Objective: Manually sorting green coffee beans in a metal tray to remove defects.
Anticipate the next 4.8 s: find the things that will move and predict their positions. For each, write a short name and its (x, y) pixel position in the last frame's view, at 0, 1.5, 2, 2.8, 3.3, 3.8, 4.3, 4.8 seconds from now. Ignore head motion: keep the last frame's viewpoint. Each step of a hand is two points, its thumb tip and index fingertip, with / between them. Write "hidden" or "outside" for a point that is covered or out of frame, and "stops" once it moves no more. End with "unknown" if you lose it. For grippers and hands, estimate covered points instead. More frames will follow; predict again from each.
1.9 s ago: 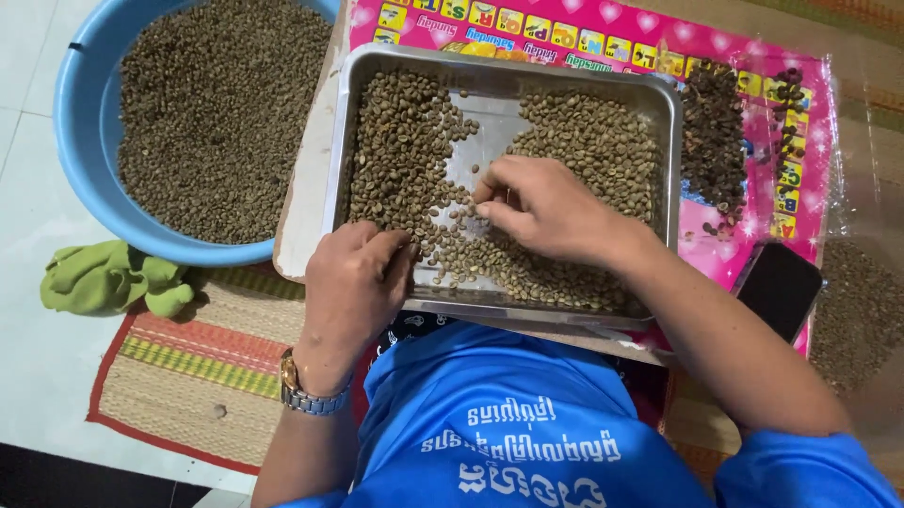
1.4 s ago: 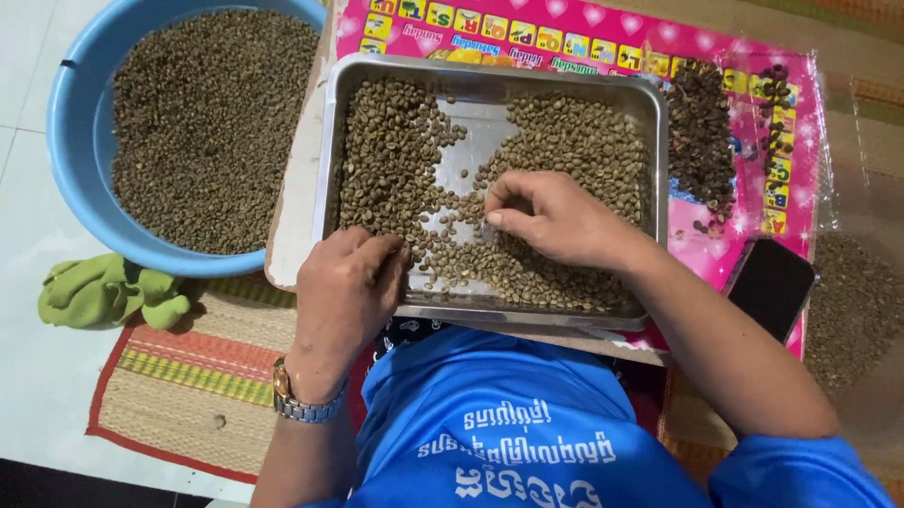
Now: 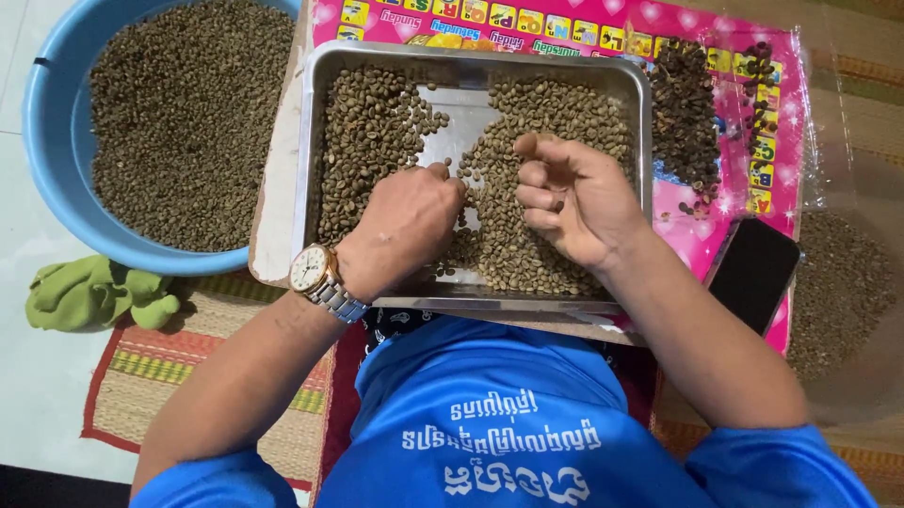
green coffee beans: (484, 183) (474, 187) (470, 194) (466, 186) (460, 194) (466, 188) stops
left hand: (434, 198)/(444, 207) (321, 237)/(323, 233) (334, 218)/(339, 217) (354, 231)/(358, 222) (384, 230)/(388, 220) (404, 236)/(407, 244) (391, 210)/(400, 211) (383, 225)/(389, 232)
right hand: (544, 144)/(519, 141) (395, 209)/(352, 180) (450, 170)/(429, 162) (405, 196)/(402, 198) (426, 193)/(428, 188) (473, 186)/(466, 175) (484, 183)/(470, 177) (463, 198)/(449, 193)

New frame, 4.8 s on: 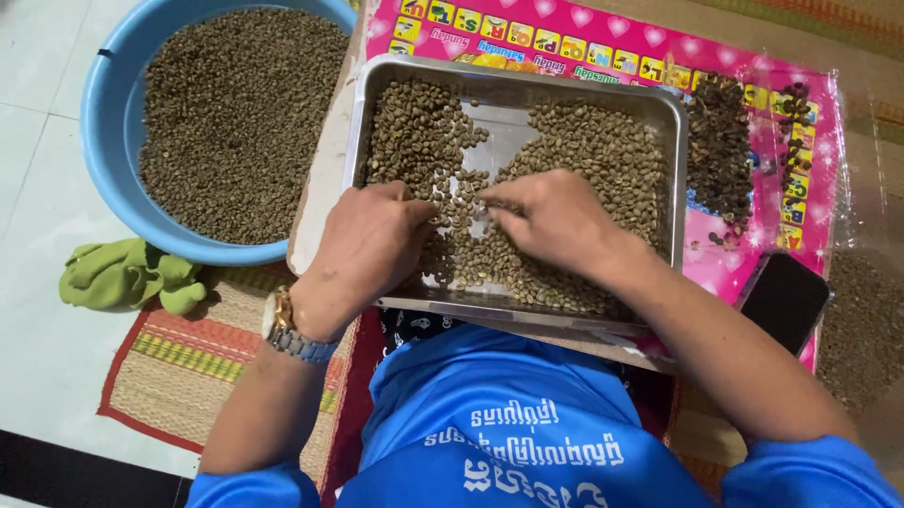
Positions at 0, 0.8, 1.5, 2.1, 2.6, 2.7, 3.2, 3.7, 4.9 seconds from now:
green coffee beans: (506, 198) (505, 198) (529, 201) (529, 201) (509, 191) stops
left hand: (420, 223)/(424, 229) (418, 222)/(421, 220) (413, 236)/(412, 225) (427, 233)/(441, 217) (411, 239)/(417, 226) (413, 238)/(418, 227) (411, 251)/(417, 241) (404, 234)/(400, 236) (409, 236)/(405, 227)
right hand: (499, 203)/(485, 197) (484, 194)/(479, 197) (775, 66)/(707, 86) (574, 160)/(564, 128) (494, 213)/(463, 202) (510, 204)/(471, 189) (465, 170)/(426, 166) (459, 173)/(451, 171) (452, 177)/(439, 180)

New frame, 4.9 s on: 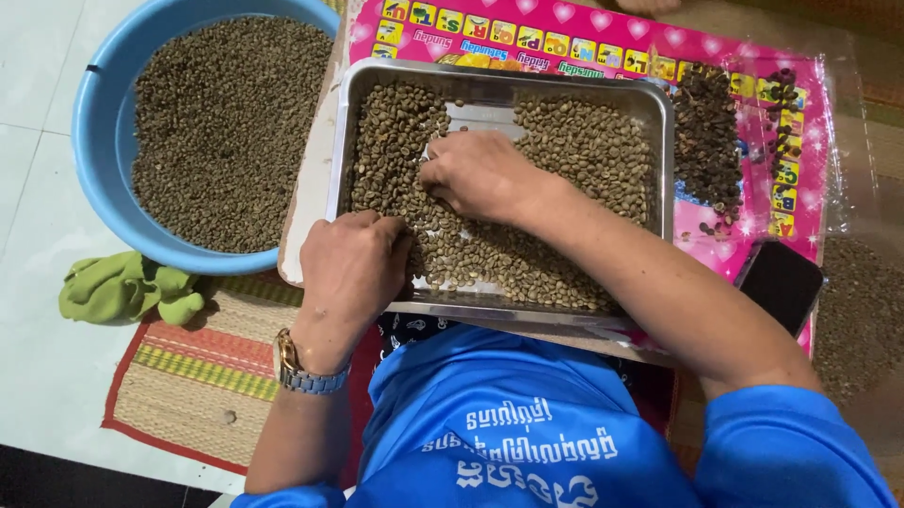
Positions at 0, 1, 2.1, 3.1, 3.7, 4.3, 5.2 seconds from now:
green coffee beans: (497, 198) (501, 197) (529, 204) (504, 194) (516, 197) (530, 193) (492, 200)
left hand: (400, 243)/(396, 234) (427, 181)/(428, 191) (434, 175)/(436, 166) (407, 190)/(420, 191) (431, 194)/(423, 203) (497, 216)/(516, 178) (529, 324)/(502, 277)
right hand: (441, 181)/(428, 185) (540, 138)/(515, 136) (862, 83)/(790, 64) (456, 169)/(459, 177) (599, 150)/(593, 147) (759, 143)/(718, 160) (488, 193)/(477, 185)

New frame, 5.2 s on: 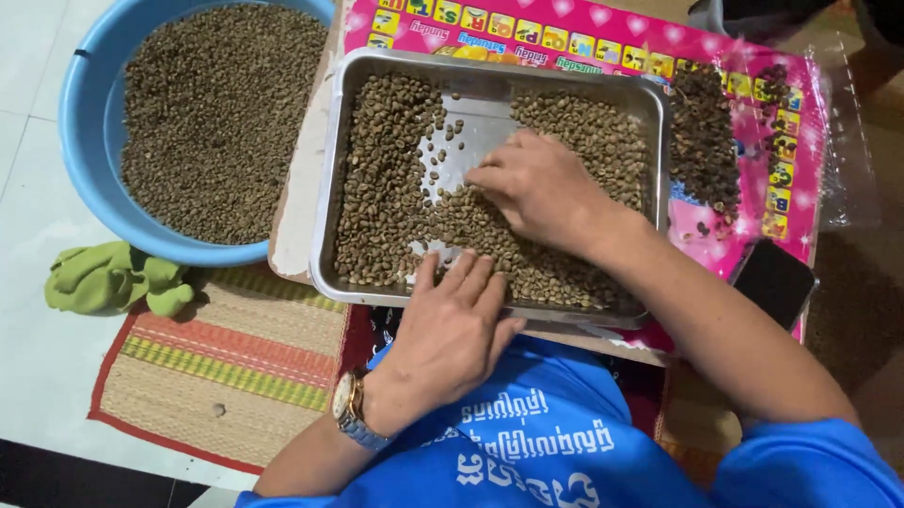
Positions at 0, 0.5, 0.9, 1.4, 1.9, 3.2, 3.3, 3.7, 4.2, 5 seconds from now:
green coffee beans: (492, 195) (502, 190) (504, 185) (502, 182) (499, 183) (504, 182) (504, 182) (513, 181) (509, 174) (518, 172)
left hand: (525, 321)/(500, 273) (403, 257)/(412, 250) (396, 218)/(403, 219) (395, 226)/(399, 225) (419, 230)/(432, 225) (425, 233)/(428, 232) (435, 227)/(439, 232) (444, 210)/(436, 216) (469, 245)/(478, 251) (458, 170)/(463, 159)
right hand: (488, 187)/(477, 179) (492, 215)/(473, 208) (461, 190)/(456, 192) (475, 181)/(471, 179) (490, 242)/(491, 242) (520, 190)/(508, 187) (615, 158)/(613, 158) (644, 145)/(626, 104) (591, 140)/(555, 165) (615, 168)/(573, 170)

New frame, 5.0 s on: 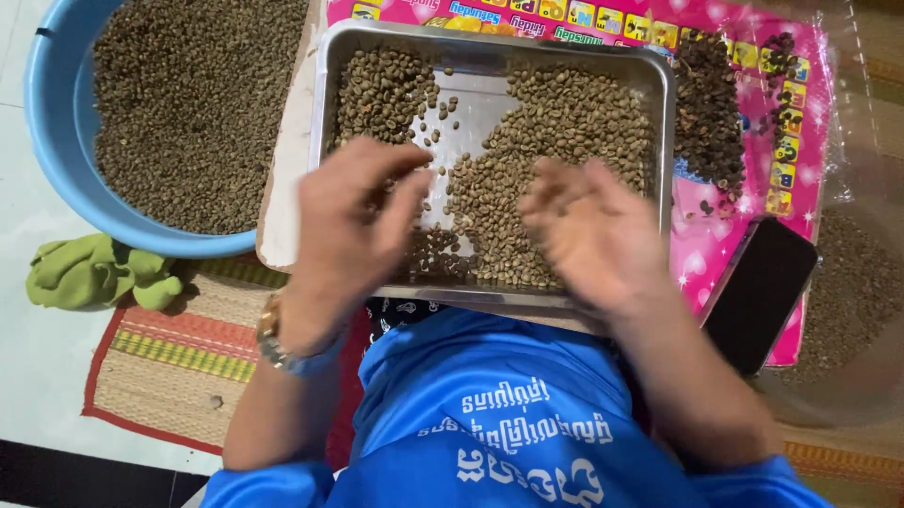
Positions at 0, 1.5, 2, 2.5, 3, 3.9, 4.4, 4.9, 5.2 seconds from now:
left hand: (428, 170)/(433, 158) (346, 231)/(349, 226) (348, 238)/(355, 233) (347, 245)/(350, 237) (335, 244)/(336, 230) (334, 251)/(335, 232) (344, 253)/(338, 229) stops
right hand: (595, 159)/(551, 163) (422, 234)/(402, 239) (420, 210)/(405, 207) (405, 202)/(382, 198) (417, 239)/(395, 240) (448, 240)/(418, 208) (511, 245)/(474, 221) (484, 247)/(459, 258) (586, 183)/(550, 187)

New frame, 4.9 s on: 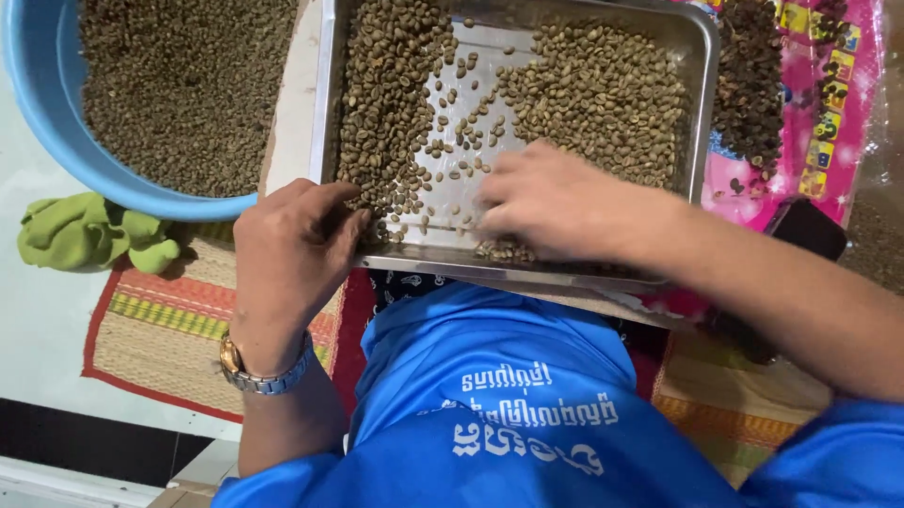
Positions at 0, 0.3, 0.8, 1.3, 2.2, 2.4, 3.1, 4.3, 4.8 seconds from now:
right hand: (507, 224)/(479, 235) (630, 162)/(590, 164) (465, 121)/(448, 104) (505, 166)/(490, 170) (513, 191)/(523, 193) (500, 200)/(501, 202) (539, 154)/(551, 169) (470, 199)/(470, 201) (542, 161)/(546, 158)

